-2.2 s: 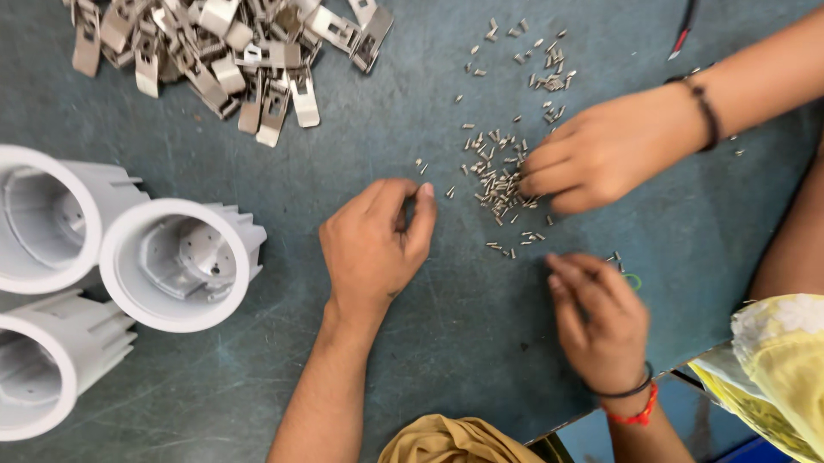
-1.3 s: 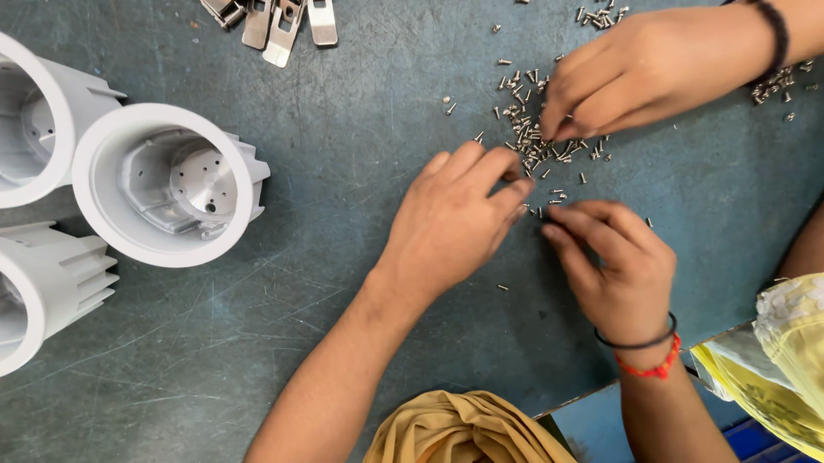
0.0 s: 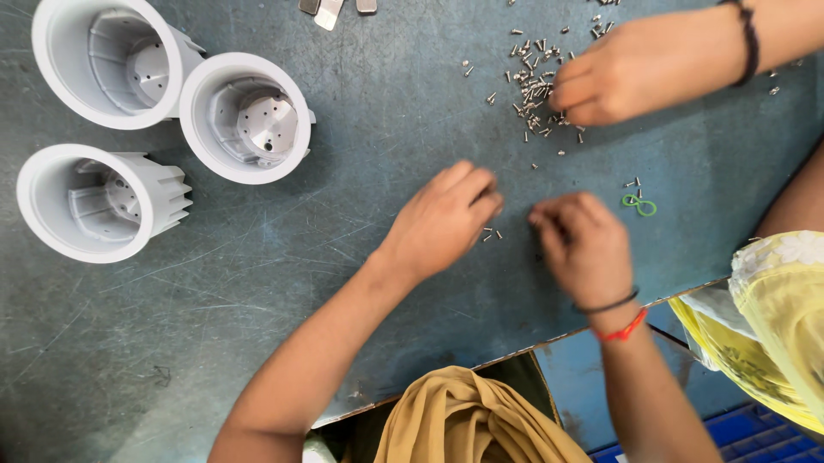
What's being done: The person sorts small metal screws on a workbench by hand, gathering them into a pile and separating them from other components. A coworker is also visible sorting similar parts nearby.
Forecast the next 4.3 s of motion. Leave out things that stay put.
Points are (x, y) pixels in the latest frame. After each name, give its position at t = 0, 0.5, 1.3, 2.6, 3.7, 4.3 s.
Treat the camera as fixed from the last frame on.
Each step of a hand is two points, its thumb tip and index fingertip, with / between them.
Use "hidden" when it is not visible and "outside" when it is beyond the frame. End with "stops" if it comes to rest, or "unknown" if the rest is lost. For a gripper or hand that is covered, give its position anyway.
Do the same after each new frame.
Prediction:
left hand: (489, 215)/(494, 204) (519, 158)/(521, 144) (448, 239)/(457, 216) (481, 109)/(469, 101) (483, 114)/(478, 107) (442, 199)/(432, 197)
right hand: (539, 214)/(539, 212) (542, 145)/(543, 136) (472, 234)/(477, 230) (505, 134)/(512, 131) (497, 139)/(506, 134) (489, 136)/(507, 129)

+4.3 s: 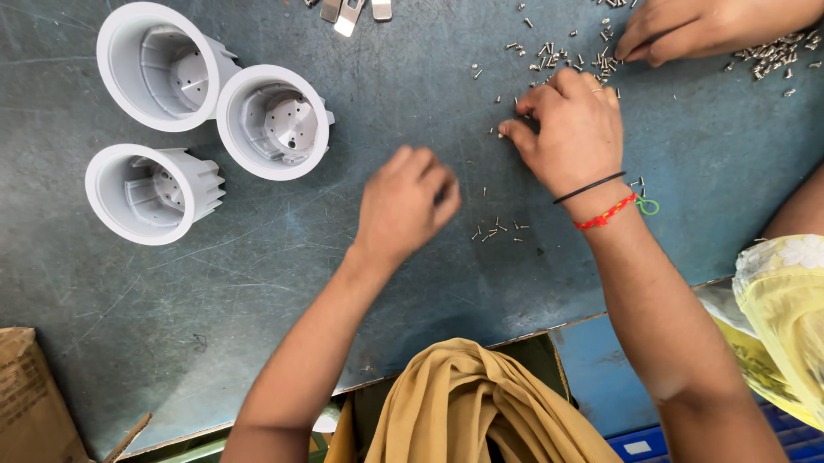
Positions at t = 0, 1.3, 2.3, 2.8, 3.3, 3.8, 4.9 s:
left hand: (453, 190)/(443, 187) (456, 191)/(452, 186) (492, 132)/(490, 122) (505, 148)/(498, 137) (539, 111)/(540, 106) (555, 114)/(547, 106) (534, 101)/(531, 96)
right hand: (503, 130)/(522, 123) (605, 119)/(612, 108) (576, 146)/(588, 155) (573, 146)/(575, 137) (564, 135)/(578, 135) (572, 127)/(581, 120) (564, 120)/(577, 113)

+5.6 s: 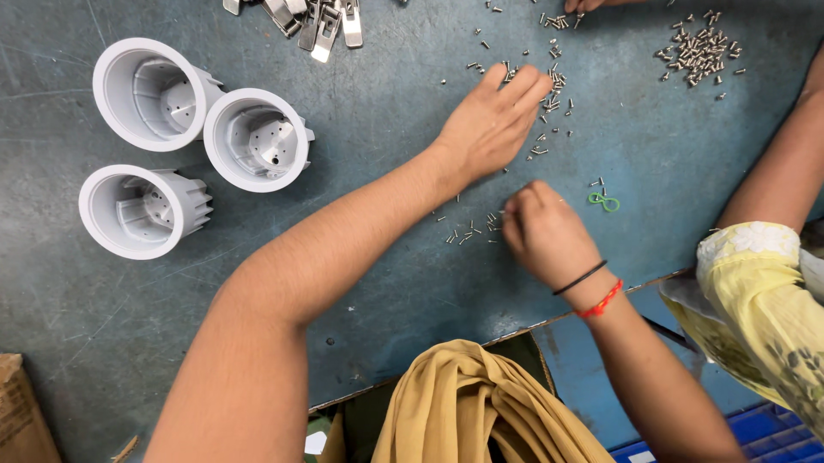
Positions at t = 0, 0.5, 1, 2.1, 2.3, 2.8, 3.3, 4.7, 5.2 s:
green rubber band: (604, 202) hidden hidden (592, 191) (596, 190) (607, 186) (619, 182) hidden (632, 196)
left hand: (523, 124)/(525, 103) (469, 141)/(455, 138) (438, 196)/(432, 187) (466, 56)/(466, 42) (458, 80)/(463, 65) (466, 92)/(456, 67) (415, 223)/(406, 213) (589, 274)/(608, 203) (434, 177)/(429, 148)
right hand: (509, 216)/(516, 207) (542, 162)/(546, 152) (528, 157)/(535, 153) (593, 184)/(603, 172) (574, 182)/(576, 177) (581, 202)/(590, 194) (639, 203)/(648, 196) (611, 229)/(612, 216) (558, 192)/(561, 174)

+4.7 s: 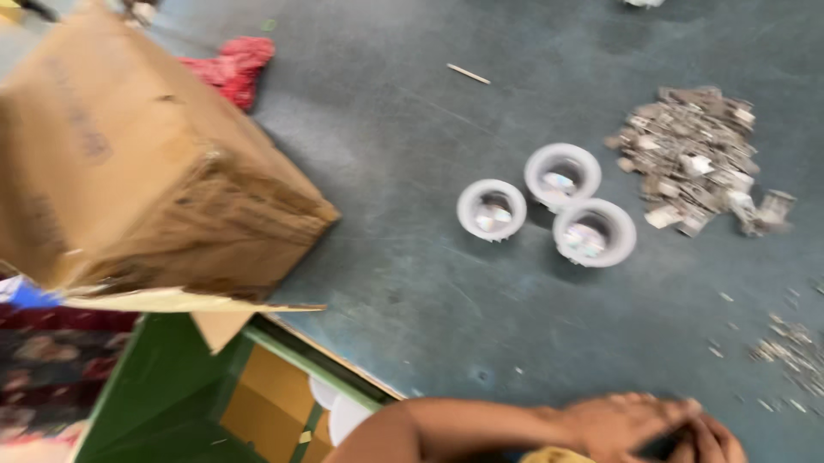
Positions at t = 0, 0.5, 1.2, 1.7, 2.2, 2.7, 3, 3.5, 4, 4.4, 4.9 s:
left hand: (672, 459)/(690, 404) (563, 325)/(568, 305) (579, 280)/(577, 274) (583, 286)/(580, 280) (584, 282)/(580, 278) (584, 283)/(579, 279) (587, 283)/(582, 279) (585, 281)/(579, 277) stops
right hand: (682, 436)/(684, 424) (651, 378)/(657, 364) (613, 370)/(612, 354) (563, 412)/(566, 396) (625, 342)/(635, 334) (636, 339)/(645, 340) (633, 332)/(639, 332) (616, 384)/(623, 383) (618, 324)/(622, 311) (606, 315)/(610, 309) (597, 312)/(599, 300)

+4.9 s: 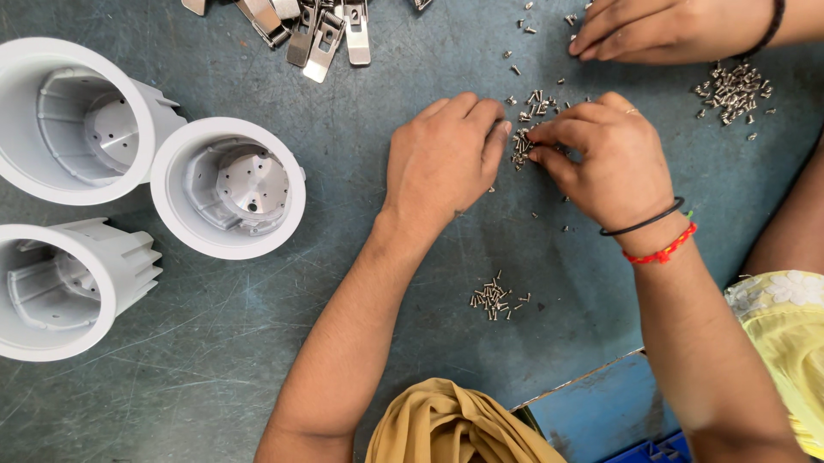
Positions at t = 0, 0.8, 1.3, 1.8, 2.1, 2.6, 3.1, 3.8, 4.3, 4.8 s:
left hand: (504, 124)/(494, 120) (501, 138)/(506, 122) (505, 123)/(509, 110) (504, 120)/(507, 108) (501, 122)/(504, 111) (487, 211)/(489, 187) (527, 290)/(527, 271) (506, 108)/(507, 106) (506, 105)/(508, 97) (503, 124)/(502, 106)
right hand: (538, 154)/(536, 138) (539, 167)/(539, 160) (550, 186)/(543, 165) (557, 179)/(551, 172) (533, 220)/(521, 214) (577, 241)/(578, 228) (564, 167)/(559, 158) (512, 145)/(524, 140) (572, 116)/(571, 108) (544, 126)/(553, 119)

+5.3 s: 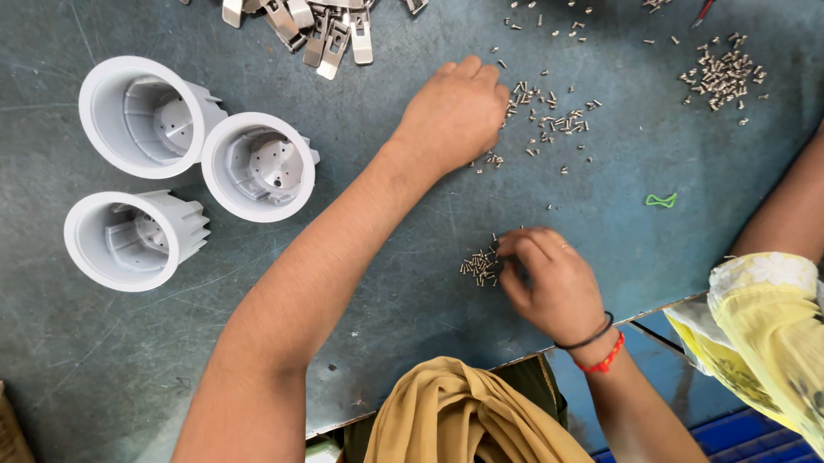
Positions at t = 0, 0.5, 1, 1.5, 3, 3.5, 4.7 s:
left hand: (485, 121)/(485, 107) (479, 137)/(479, 121) (466, 290)/(454, 269) (536, 356)/(535, 282) (513, 106)/(515, 100) (526, 114)/(520, 110) (461, 191)/(460, 179)
right hand: (512, 267)/(509, 255) (563, 135)/(565, 122) (543, 153)/(555, 148) (548, 150)/(560, 143) (582, 81)/(583, 80) (544, 80)/(545, 71) (568, 202)/(560, 187)

